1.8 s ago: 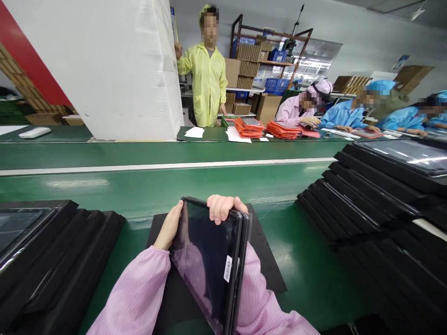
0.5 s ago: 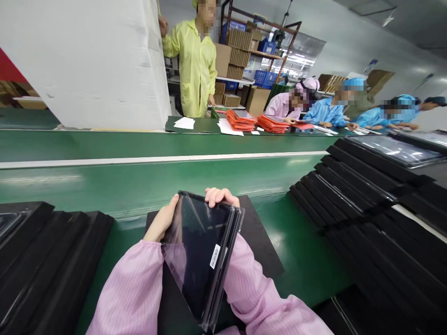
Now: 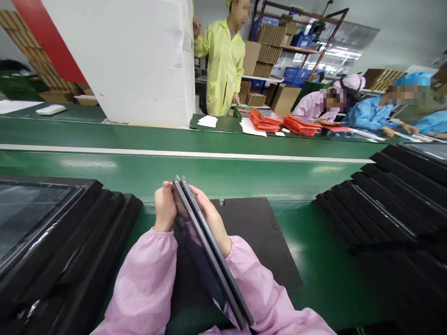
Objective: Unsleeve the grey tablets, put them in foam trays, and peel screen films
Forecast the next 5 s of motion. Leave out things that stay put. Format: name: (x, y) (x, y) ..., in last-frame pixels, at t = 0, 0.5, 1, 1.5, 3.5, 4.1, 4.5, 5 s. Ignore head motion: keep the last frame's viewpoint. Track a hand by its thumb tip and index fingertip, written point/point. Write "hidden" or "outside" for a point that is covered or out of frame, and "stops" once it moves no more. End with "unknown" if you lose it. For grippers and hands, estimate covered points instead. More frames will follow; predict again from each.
grey tablet: (215, 249) (213, 241) (212, 242) (212, 245) (215, 264) (216, 272) (220, 269) (225, 276)
grey tablet: (204, 253) (201, 246) (202, 247) (202, 249) (204, 268) (206, 274) (210, 270) (214, 277)
clear plastic sleeve: (217, 249) (214, 241) (213, 242) (213, 245) (216, 263) (217, 272) (221, 268) (226, 276)
clear plastic sleeve: (203, 253) (200, 246) (200, 247) (200, 249) (203, 268) (205, 274) (208, 270) (213, 277)
left hand: (167, 178)/(177, 195) (177, 178)/(185, 194) (173, 180)/(185, 194) (173, 180)/(184, 194) (175, 185)/(192, 198) (198, 206)/(219, 201) (209, 218)/(217, 198) (219, 242)/(222, 200)
right hand: (198, 192)/(188, 185) (202, 189)/(190, 184) (201, 190)/(189, 186) (201, 191)/(189, 186) (198, 192)/(192, 188) (213, 228)/(205, 207) (212, 221)/(207, 203) (223, 245)/(216, 210)

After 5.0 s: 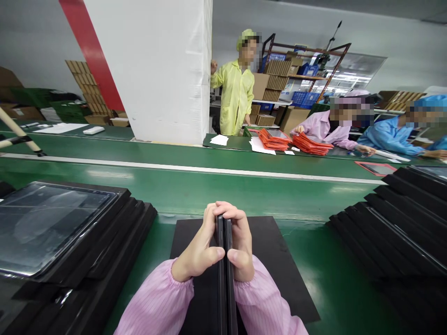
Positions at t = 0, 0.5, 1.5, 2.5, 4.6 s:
grey tablet: (230, 277) (234, 278) (291, 302) (250, 261) (223, 256)
grey tablet: (221, 277) (225, 278) (258, 287) (232, 265) hidden
clear plastic sleeve: (232, 277) (236, 278) (293, 302) (251, 262) (223, 254)
clear plastic sleeve: (220, 277) (224, 278) (258, 287) (231, 265) hidden
left hand: (226, 246)/(230, 212) (232, 269)/(233, 215) (246, 243)/(244, 215) (220, 209)/(215, 220) (195, 229)/(222, 241)
right hand: (229, 249)/(225, 219) (233, 267)/(226, 217) (279, 206)/(260, 232) (245, 218)/(232, 194) (241, 252)/(235, 259)

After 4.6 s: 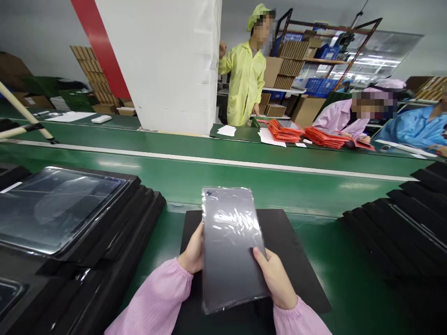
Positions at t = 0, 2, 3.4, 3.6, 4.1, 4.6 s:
grey tablet: (233, 247) (241, 222) (319, 257) (295, 255) (285, 247) (288, 228)
grey tablet: hidden hidden (199, 222) (199, 223) (206, 227) (221, 235)
clear plastic sleeve: (233, 244) (208, 260) hidden hidden hidden hidden
clear plastic sleeve: hidden hidden (199, 222) (199, 223) (206, 227) (221, 237)
left hand: (206, 219)/(232, 232) (222, 260)/(224, 239) (186, 227)/(190, 228) (186, 228)/(188, 226) (193, 232)/(193, 231) (205, 256)/(207, 240)
right hand: (251, 243)/(244, 249) (205, 302)/(208, 308) (319, 295)/(320, 287) (284, 299)/(270, 288) (272, 296)/(265, 281) (266, 244)/(262, 238)

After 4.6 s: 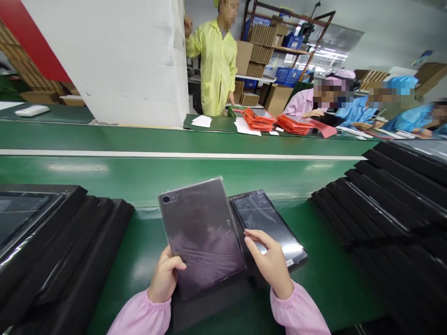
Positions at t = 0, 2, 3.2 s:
grey tablet: (201, 236) (203, 233) (244, 237)
clear plastic sleeve: (201, 238) (141, 279) hidden
left hand: (184, 264)/(185, 245) (183, 265)/(184, 254) (185, 239)/(191, 224)
right hand: (247, 237)/(243, 231) (180, 312)/(185, 322) (254, 254)/(242, 242)

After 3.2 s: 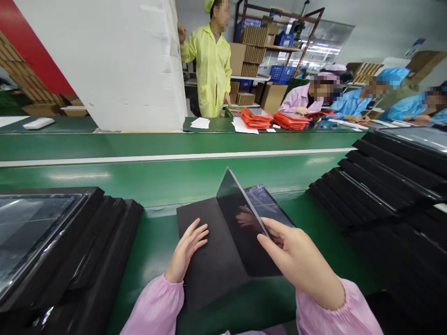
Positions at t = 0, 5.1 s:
stack of black foam trays with yellow sheet: (432, 242) outside
right hand: (256, 236)/(245, 228) (393, 312)/outside

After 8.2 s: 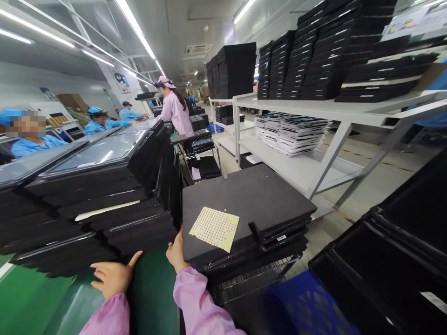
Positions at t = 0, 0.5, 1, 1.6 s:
stack of black foam trays with yellow sheet: (122, 195) (124, 191) (128, 183) (144, 179)
stack of black foam trays: (42, 214) (51, 206) (46, 205) (67, 202)
left hand: (136, 249)/(91, 265) (138, 239)/(96, 254) (141, 233)/(100, 247) (141, 254)/(127, 250)

